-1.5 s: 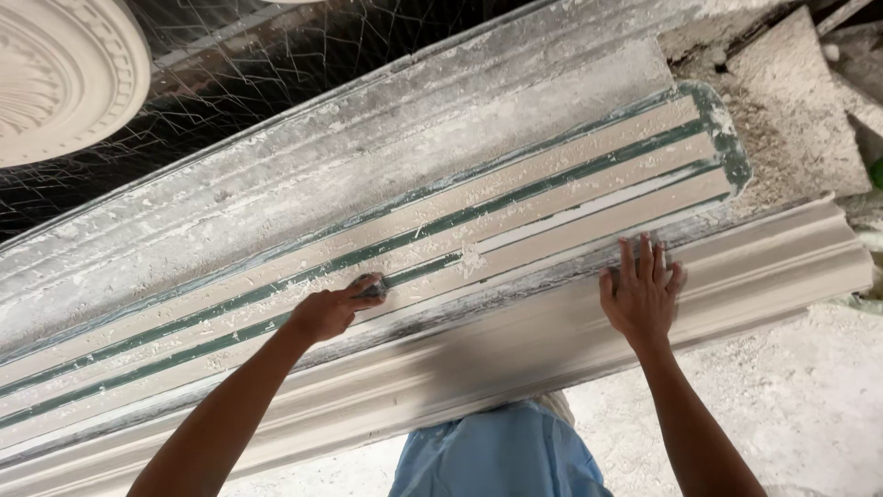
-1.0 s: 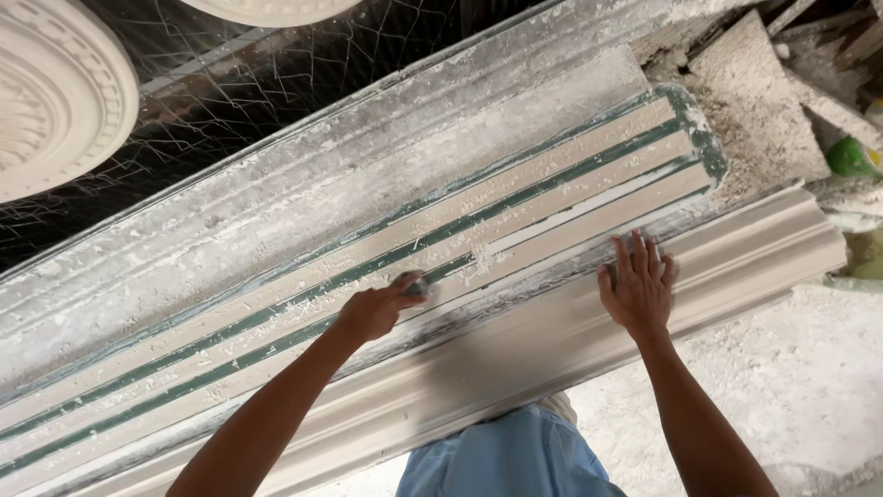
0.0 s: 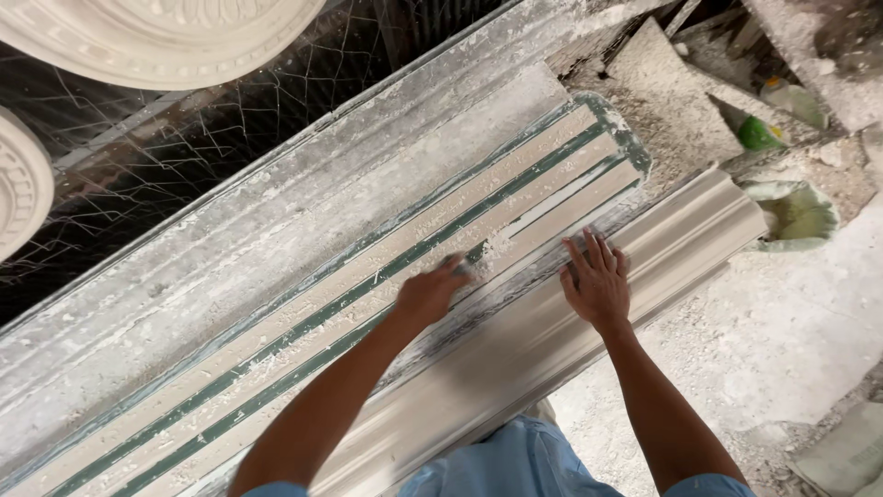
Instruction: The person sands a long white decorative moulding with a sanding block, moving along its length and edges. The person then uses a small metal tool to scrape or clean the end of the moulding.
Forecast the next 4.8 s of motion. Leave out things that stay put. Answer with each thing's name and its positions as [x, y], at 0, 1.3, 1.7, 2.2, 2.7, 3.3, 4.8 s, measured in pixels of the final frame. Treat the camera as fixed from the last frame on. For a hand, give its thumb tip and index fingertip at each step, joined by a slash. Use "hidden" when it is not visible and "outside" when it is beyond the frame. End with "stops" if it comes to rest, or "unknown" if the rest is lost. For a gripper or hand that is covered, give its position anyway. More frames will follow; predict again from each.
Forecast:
small metal scraper with purple handle: [465, 269] [508, 223] [596, 172] [524, 200] [579, 174] [549, 184] outside
left hand: [439, 288]/[472, 279] [490, 248]/[520, 236] [586, 189]/[610, 182] [505, 226]/[535, 215] [566, 187]/[597, 177] [545, 200]/[566, 186] outside
right hand: [567, 262]/[570, 230] [627, 196]/[638, 166] [627, 196]/[636, 164] [631, 196]/[640, 164] [625, 198]/[643, 166] [626, 185]/[637, 155] outside

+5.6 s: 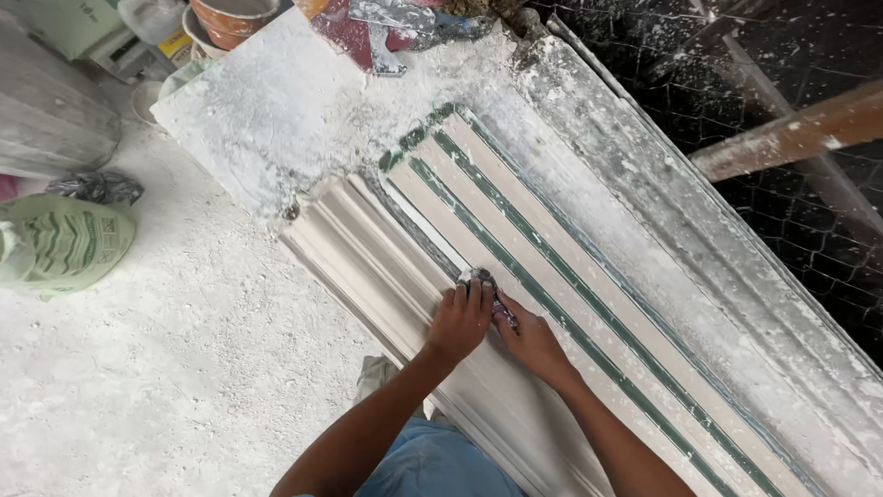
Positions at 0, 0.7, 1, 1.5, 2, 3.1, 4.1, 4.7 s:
small metal scraper with purple handle: [491, 295] [422, 235] [461, 282] [420, 237] [410, 237] [437, 294] [407, 248] [421, 263]
left hand: [481, 306]/[481, 280] [430, 250]/[422, 223] [451, 289]/[450, 265] [414, 246]/[410, 222] [404, 241]/[398, 214] [446, 317]/[440, 274] [390, 256]/[413, 266] [400, 263]/[413, 281]
right hand: [486, 302]/[487, 274] [446, 267]/[448, 240] [452, 283]/[455, 257] [421, 254]/[424, 230] [410, 248]/[416, 225] [428, 364]/[436, 329] [544, 421]/[583, 424] [538, 418]/[576, 419]

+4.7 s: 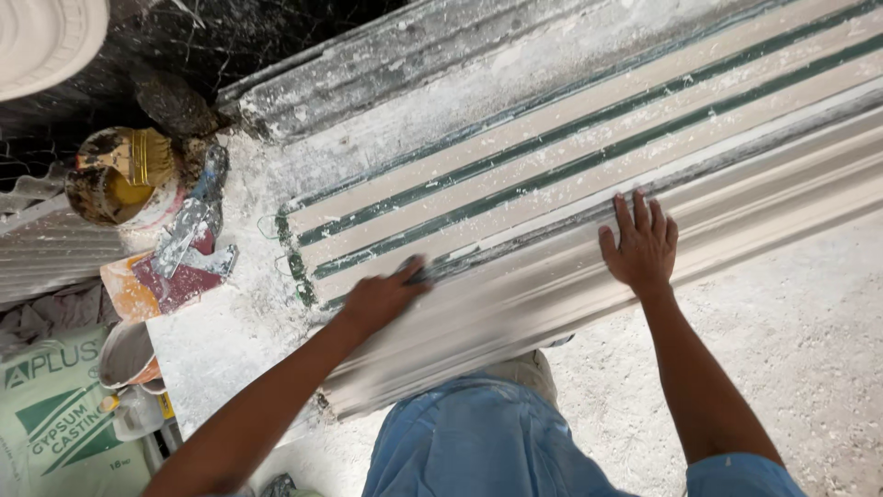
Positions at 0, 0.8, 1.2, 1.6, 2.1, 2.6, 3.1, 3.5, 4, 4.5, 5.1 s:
small metal scraper with purple handle: [418, 275] [484, 251] [486, 248] [503, 237] [582, 211] [658, 186] [697, 170] [692, 178] [687, 177] [689, 177] [695, 183]
left hand: [410, 294]/[432, 289] [474, 268]/[491, 261] [478, 264]/[501, 260] [490, 257]/[516, 251] [567, 227]/[596, 222] [646, 210]/[660, 199] [680, 192]/[695, 190] [677, 198]/[691, 196] [681, 197]/[705, 188] [676, 189]/[716, 185] [680, 197]/[714, 194]
right hand: [603, 224]/[618, 189] [614, 226]/[633, 194] [614, 228]/[635, 197] [624, 226]/[643, 203] [686, 222]/[687, 223] [778, 169]/[803, 140] [785, 174]/[815, 141] [786, 174]/[814, 144] [801, 172]/[835, 139] outside outside

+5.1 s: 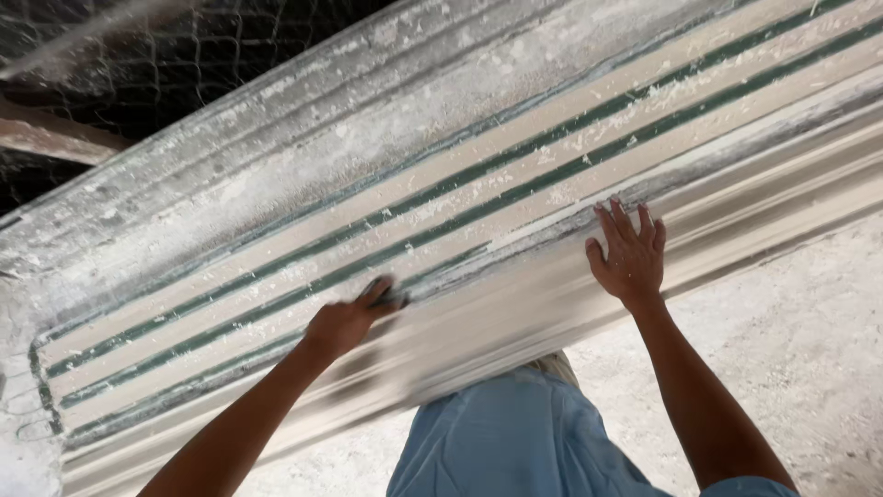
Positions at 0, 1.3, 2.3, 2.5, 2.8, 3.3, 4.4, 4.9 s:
small metal scraper with purple handle: [386, 297] [403, 295] [478, 278] [558, 236] [517, 228] [634, 190] [556, 246] [529, 246]
left hand: [371, 314]/[408, 304] [381, 305]/[424, 301] [476, 289]/[475, 287] [556, 241]/[553, 242] [498, 254]/[528, 236] [611, 208]/[631, 207] [558, 251]/[560, 249] [508, 264]/[543, 251]
right hand: [597, 241]/[604, 207] [605, 247]/[623, 212] [610, 242]/[625, 208] [610, 243]/[624, 211] [618, 235]/[632, 205] [697, 210]/[707, 177] [762, 172]/[780, 137] [775, 169]/[792, 133]

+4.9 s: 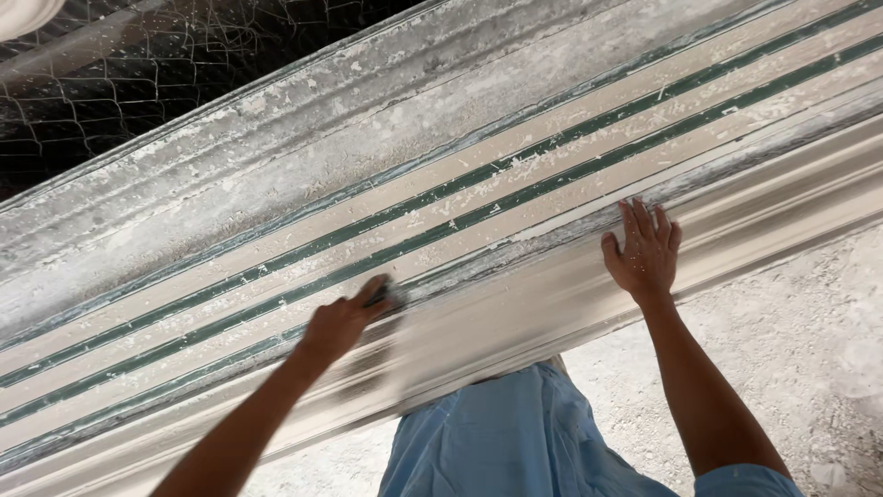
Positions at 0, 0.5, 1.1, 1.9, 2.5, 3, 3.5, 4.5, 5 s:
small metal scraper with purple handle: [384, 295] [492, 261] [538, 240] [481, 273] [570, 226] [610, 215] [559, 235] [583, 231] [670, 185]
left hand: [361, 313]/[398, 301] [470, 275]/[497, 270] [518, 253]/[541, 246] [501, 274]/[501, 262] [577, 232]/[569, 231] [605, 234]/[619, 214] [547, 252]/[572, 242] [561, 248]/[597, 236] [652, 212]/[670, 201]
right hand: [610, 233]/[626, 201] [611, 239]/[629, 205] [615, 239]/[635, 211] [629, 229]/[648, 203] [719, 197]/[732, 168] [749, 175]/[769, 144] [741, 182]/[762, 146] stops

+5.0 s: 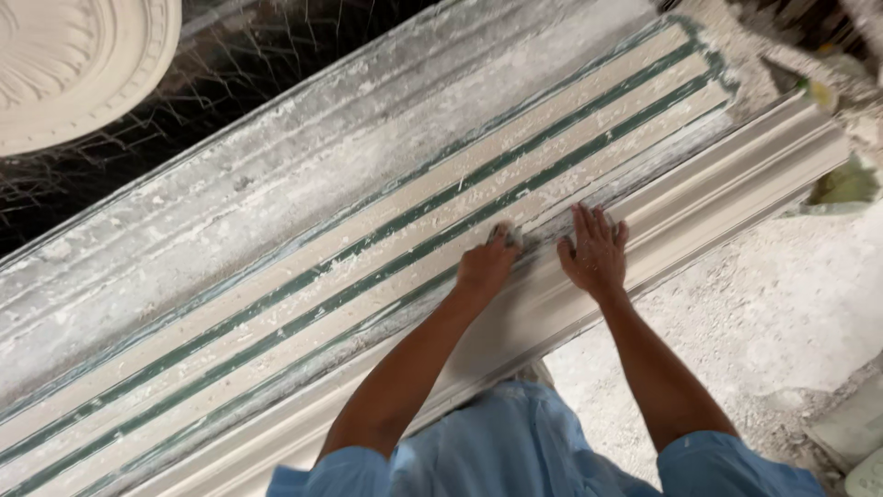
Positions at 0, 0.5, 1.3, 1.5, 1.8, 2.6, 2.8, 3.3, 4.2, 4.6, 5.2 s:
small metal scraper with purple handle: [509, 237] [473, 277] [505, 258] [570, 212] [467, 278] [477, 293] [537, 257] [562, 247] [626, 195] [577, 224] [607, 209]
left hand: [497, 264]/[513, 251] [482, 274]/[476, 277] [494, 270]/[525, 259] [552, 237]/[562, 236] [468, 286]/[496, 273] [489, 292]/[483, 290] [547, 257]/[543, 255] [570, 249]/[563, 251] [607, 218]/[628, 209] [568, 233]/[598, 225] [597, 223]/[626, 214]
right hand: [567, 233]/[583, 199] [570, 233]/[588, 201] [703, 188]/[710, 165] [704, 186]/[708, 157] [686, 185]/[696, 154] [688, 175]/[694, 142] [683, 179]/[689, 146] [678, 189]/[688, 155] [701, 187]/[717, 155] [702, 191]/[720, 159] [725, 186]/[742, 159]

